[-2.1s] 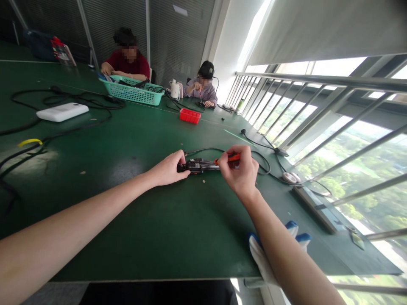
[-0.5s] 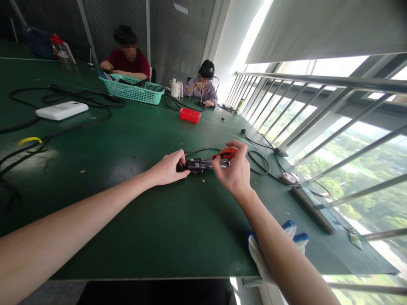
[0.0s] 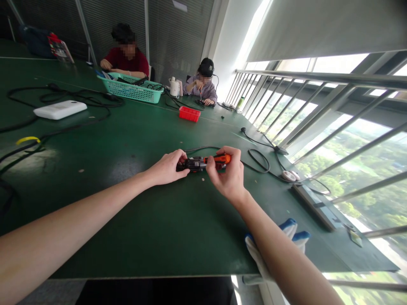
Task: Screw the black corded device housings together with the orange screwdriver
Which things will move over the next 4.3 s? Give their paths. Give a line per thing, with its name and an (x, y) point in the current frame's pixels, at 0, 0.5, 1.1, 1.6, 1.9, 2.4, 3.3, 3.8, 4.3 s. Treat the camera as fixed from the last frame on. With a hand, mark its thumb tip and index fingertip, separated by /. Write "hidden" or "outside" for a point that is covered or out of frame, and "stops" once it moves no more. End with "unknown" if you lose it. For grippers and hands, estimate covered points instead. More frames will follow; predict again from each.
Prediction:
orange screwdriver: (220, 159) (211, 161) (211, 159) (230, 154) (223, 154) (222, 151) (222, 156) (228, 159) (213, 165)
left hand: (188, 172)/(186, 162) (189, 171)/(187, 162) (189, 172)/(187, 163) (192, 173)/(192, 162) (191, 171)/(193, 161) (191, 169)/(192, 158) (190, 170)/(192, 159) (191, 170)/(188, 159) (189, 169)/(193, 157)
right hand: (208, 161)/(216, 155) (200, 164)/(208, 156) (203, 163)/(206, 156) (223, 152)/(230, 147) (218, 155)/(221, 147) (218, 152)/(221, 148) (218, 154)/(219, 154) (220, 157)/(219, 153) (204, 170)/(202, 157)

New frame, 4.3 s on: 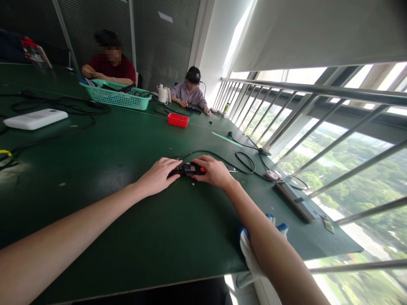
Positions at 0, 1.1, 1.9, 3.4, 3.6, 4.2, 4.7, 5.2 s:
orange screwdriver: (203, 169) (235, 165) (238, 167) (231, 158) (236, 162) (234, 159) (215, 171) hidden
black corded device: (193, 169) (227, 166) (229, 166) (225, 167) (227, 168) (227, 167) (253, 184) (233, 169)
black housing half: hidden hidden hidden (209, 173) (209, 173) (209, 173) (205, 172) (234, 165)
left hand: (180, 175)/(183, 163) (179, 175)/(181, 167) (179, 175)/(181, 168) (186, 186)/(189, 180) (184, 181)/(180, 182) (179, 183)/(180, 165) (181, 181)/(183, 167) (181, 180)/(182, 168)
right hand: (194, 175)/(192, 162) (228, 171)/(231, 163) (229, 170)/(230, 164) (222, 160)/(226, 161) (230, 162)/(234, 165) (228, 159)/(230, 160) (206, 177)/(210, 173) (237, 174)/(240, 164)

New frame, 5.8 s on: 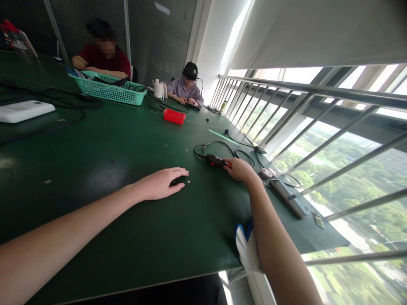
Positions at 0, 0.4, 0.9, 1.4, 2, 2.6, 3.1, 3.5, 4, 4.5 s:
orange screwdriver: hidden hidden (192, 176) (183, 181) (196, 168) (192, 176) (192, 171) (189, 173) (188, 175) (195, 166)
black corded device: (219, 164) (185, 166) (184, 166) (188, 166) (179, 167) (178, 166) (174, 166) (174, 168) (178, 168) (181, 168)
left hand: (184, 184)/(190, 175) (176, 165)/(179, 157) (174, 170)/(179, 159) (173, 171)/(179, 159) (175, 172)/(180, 159) (175, 168)/(178, 158) (179, 172)/(179, 163) (174, 160)/(174, 159) (170, 168)/(168, 170) (171, 170)/(169, 166)
right hand: (225, 168)/(221, 161) (193, 170)/(187, 158) (188, 175)/(183, 173) (175, 183)/(175, 182) (189, 166)/(187, 165) (182, 175)/(181, 172) (184, 169)/(183, 169) (181, 170)/(176, 165) (182, 173)/(181, 172) (189, 164)/(186, 161)

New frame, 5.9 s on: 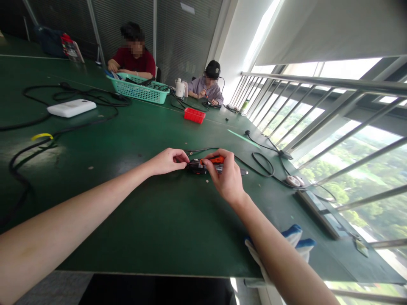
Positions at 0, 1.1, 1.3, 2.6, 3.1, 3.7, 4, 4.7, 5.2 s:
orange screwdriver: (216, 159) (235, 156) (230, 154) (215, 160) (229, 157) (234, 153) (233, 154) (218, 162) (214, 160)
black corded device: (199, 167) (208, 166) (207, 165) (200, 166) (205, 165) (207, 165) (206, 166) (200, 166) (198, 165)
right hand: (206, 162)/(213, 155) (229, 151)/(234, 149) (224, 153)/(229, 147) (209, 162)/(212, 154) (222, 158)/(226, 156) (226, 153)/(234, 148) (225, 154)/(232, 149) (209, 162)/(216, 157) (206, 163)/(209, 156)

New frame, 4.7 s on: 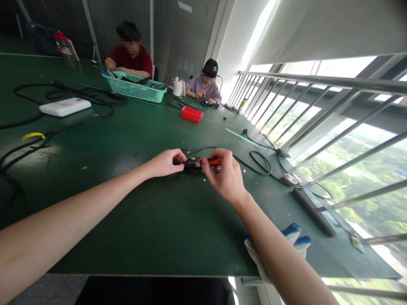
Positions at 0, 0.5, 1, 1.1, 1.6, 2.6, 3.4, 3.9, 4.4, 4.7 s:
orange screwdriver: (214, 161) (210, 160) (230, 157) (226, 155) (231, 153) (225, 157) (208, 160) (229, 157) (223, 153) (229, 153)
right hand: (206, 161)/(212, 156) (202, 162)/(205, 155) (221, 156)/(225, 155) (219, 156)/(222, 154) (221, 153)/(229, 146) (215, 159)/(221, 153) (203, 163)/(204, 155) (220, 158)/(225, 154) (216, 157)/(223, 147) (221, 153)/(229, 146)

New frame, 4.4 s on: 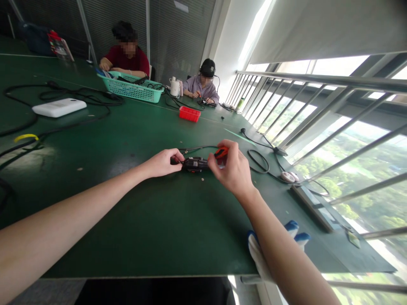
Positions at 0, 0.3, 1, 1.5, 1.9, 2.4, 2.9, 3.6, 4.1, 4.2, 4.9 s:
orange screwdriver: (221, 152) (226, 152) (211, 157) (208, 158) (208, 159) (207, 159) (223, 155) (226, 151) (218, 157) (212, 158) (214, 156)
right hand: (214, 157)/(220, 146) (219, 152)/(226, 146) (201, 160)/(207, 152) (200, 162)/(205, 151) (201, 161)/(204, 155) (202, 161)/(206, 152) (215, 156)/(220, 152) (219, 152)/(224, 145) (210, 157)/(217, 151) (204, 160)/(209, 154) (208, 159)/(211, 153)

